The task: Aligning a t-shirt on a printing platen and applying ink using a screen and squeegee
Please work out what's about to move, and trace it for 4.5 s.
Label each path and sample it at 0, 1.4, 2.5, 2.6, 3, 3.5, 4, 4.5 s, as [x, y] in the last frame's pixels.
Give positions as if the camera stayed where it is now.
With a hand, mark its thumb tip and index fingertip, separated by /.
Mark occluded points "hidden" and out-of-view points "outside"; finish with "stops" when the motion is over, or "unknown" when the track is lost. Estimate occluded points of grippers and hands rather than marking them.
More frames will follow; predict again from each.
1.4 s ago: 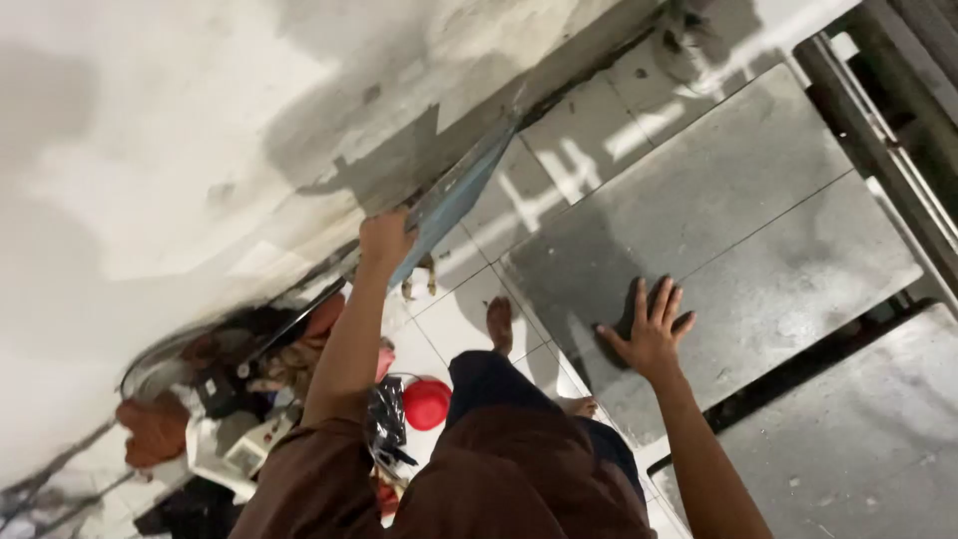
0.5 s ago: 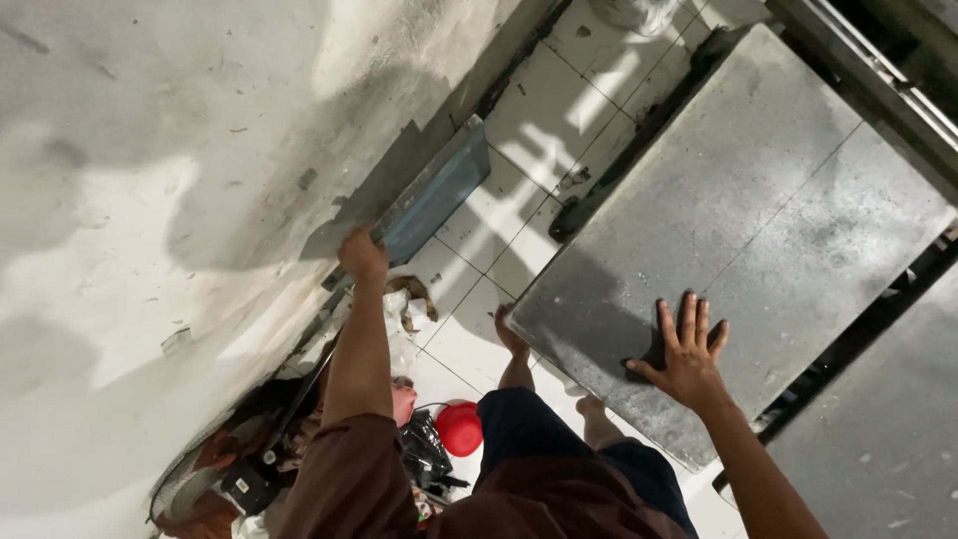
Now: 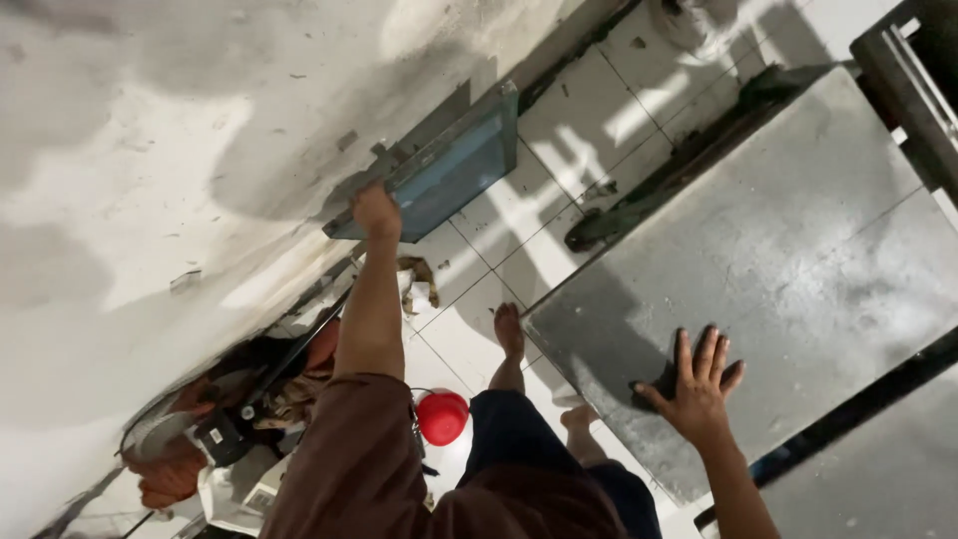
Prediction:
green-framed printing screen: [437, 172] [447, 150] stops
left hand: [386, 193]/[385, 192] [471, 354]/[452, 336] outside outside outside outside outside outside
right hand: [638, 387]/[683, 332] [647, 389]/[694, 332] [665, 475]/[684, 429] [667, 477]/[686, 436] [670, 474]/[686, 438] [710, 529]/[743, 513] outside outside

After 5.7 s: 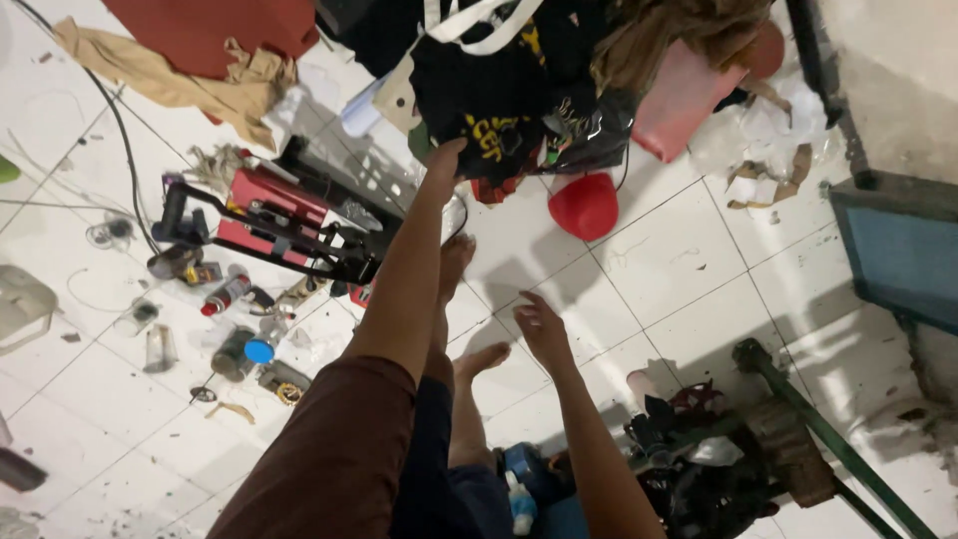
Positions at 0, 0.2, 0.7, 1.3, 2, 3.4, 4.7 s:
black printed t-shirt: [486, 97] [482, 91] [557, 137] [567, 250] [599, 308] [589, 339] outside
left hand: [471, 132]/[464, 141] [483, 138]/[478, 131] [683, 249]/[687, 227] [508, 325]/[520, 320] [615, 337]/[580, 287] [608, 209]/[601, 209] outside
right hand: [513, 312]/[520, 292] [522, 336]/[525, 318] [597, 271]/[645, 252] [566, 339]/[590, 300] [622, 347]/[647, 323] [596, 443]/[629, 398] outside

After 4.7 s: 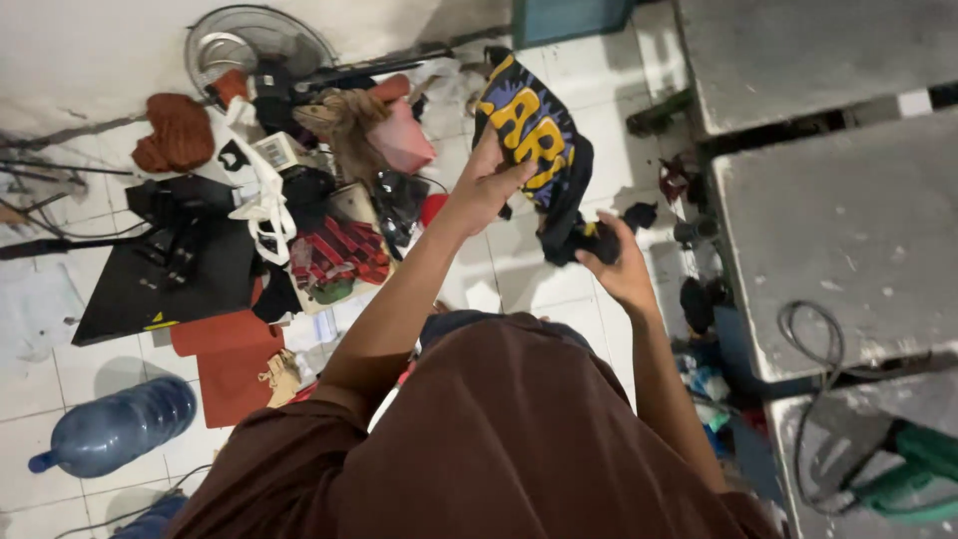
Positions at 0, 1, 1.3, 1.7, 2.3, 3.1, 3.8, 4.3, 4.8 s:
black printed t-shirt: [542, 157] [748, 144] [792, 135] [769, 169] [722, 132] [777, 112] [775, 184] [785, 167] [714, 213]
left hand: [533, 166]/[525, 106] [676, 45]/[663, 39] [719, 6]/[724, 5] [784, 65]/[796, 51] [870, 46]/[874, 41] [760, 89]/[842, 21] [784, 129]/[782, 122] [798, 134]/[771, 131] [706, 203]/[675, 223]
right hand: [578, 253]/[598, 215] [920, 205]/[900, 204] outside [814, 247]/[808, 251] [667, 245]/[672, 239] [799, 204]/[810, 174] [825, 210]/[819, 215] [806, 214]/[828, 225] [879, 174]/[919, 173]

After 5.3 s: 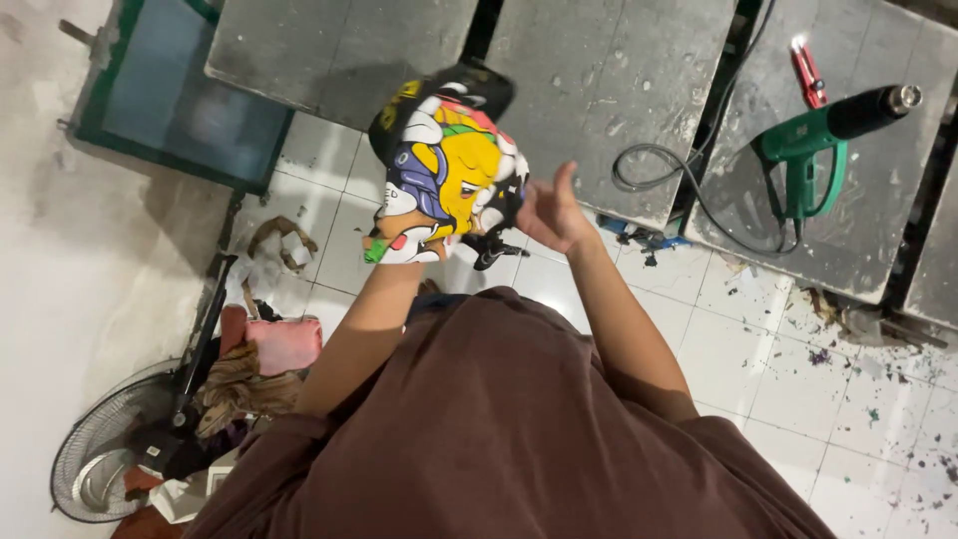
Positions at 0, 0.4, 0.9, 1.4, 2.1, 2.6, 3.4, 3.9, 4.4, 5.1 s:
black printed t-shirt: [445, 168] [451, 209] [463, 215] [367, 168] [383, 171] [359, 206] [271, 116] [312, 151] [295, 48] outside
left hand: [430, 266]/[443, 271] [437, 311]/[414, 300] [445, 226]/[420, 218] [262, 95]/[262, 64] [364, 143]/[349, 152] [353, 181]/[309, 180] [155, 116]/[173, 80] [196, 123]/[196, 122] outside outside
right hand: [555, 162]/[500, 178] [517, 181]/[517, 134] [472, 217]/[453, 173] [487, 260]/[504, 245] [455, 204]/[463, 133] [426, 183]/[427, 140] [361, 65]/[368, 72] [411, 148]/[416, 153] [401, 19]/[402, 28] [427, 32]/[442, 6]

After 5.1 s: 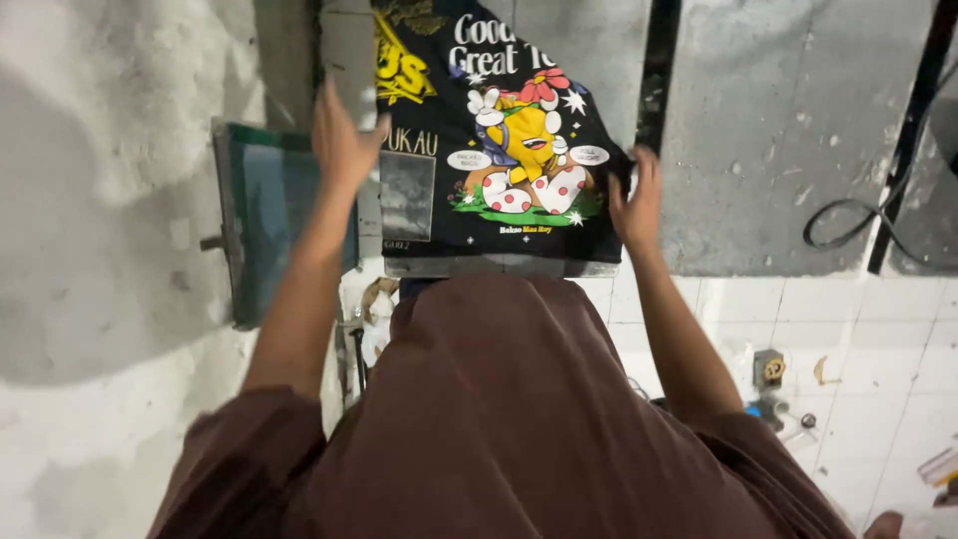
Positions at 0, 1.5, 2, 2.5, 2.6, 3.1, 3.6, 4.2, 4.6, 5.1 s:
black printed t-shirt: [494, 147] [499, 156] [502, 156] [497, 153] [500, 155] [510, 149] [512, 114] [511, 109] [505, 85] [504, 91]
left hand: [384, 117]/[326, 80] [358, 243]/[348, 223] [465, 58]/outside [447, 44]/[433, 15] [430, 53]/[419, 23] [399, 37]/[389, 22] outside outside [446, 10]/outside [412, 200]/[371, 174]
right hand: [614, 175]/[632, 148] [624, 221]/[628, 216] [577, 110]/[583, 110] [595, 96]/[588, 59] [590, 93]/[584, 50] [638, 45]/[646, 30] [670, 4]/outside outside [546, 18]/outside [559, 163]/[580, 118]

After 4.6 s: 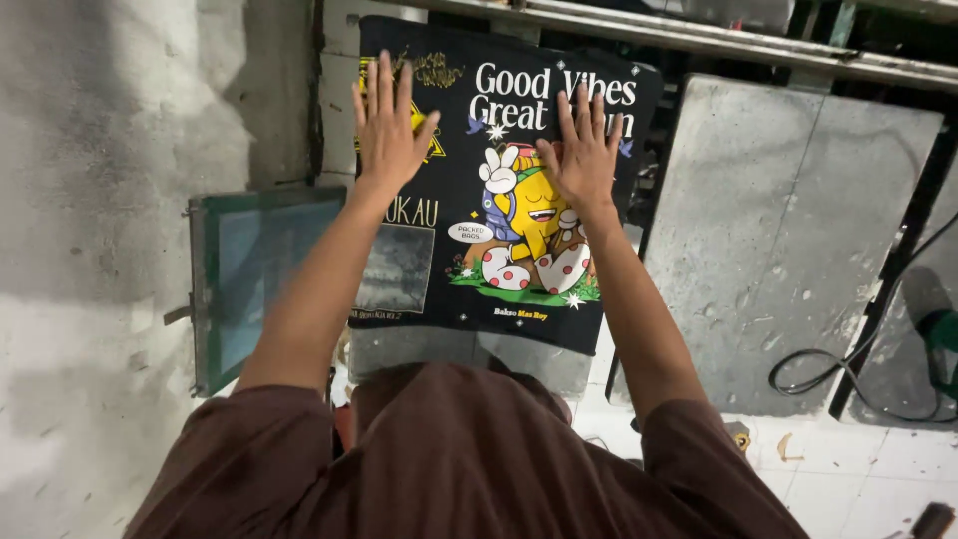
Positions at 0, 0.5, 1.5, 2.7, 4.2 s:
left hand: [439, 109]/[403, 61] [387, 288]/[348, 257] [359, 326]/[357, 327] [434, 252]/[419, 206] [350, 203]/[353, 217]
right hand: [539, 134]/[568, 87] [539, 271]/[566, 229] [546, 352]/[549, 347] [500, 164]/[530, 109] [389, 175]/[384, 108]

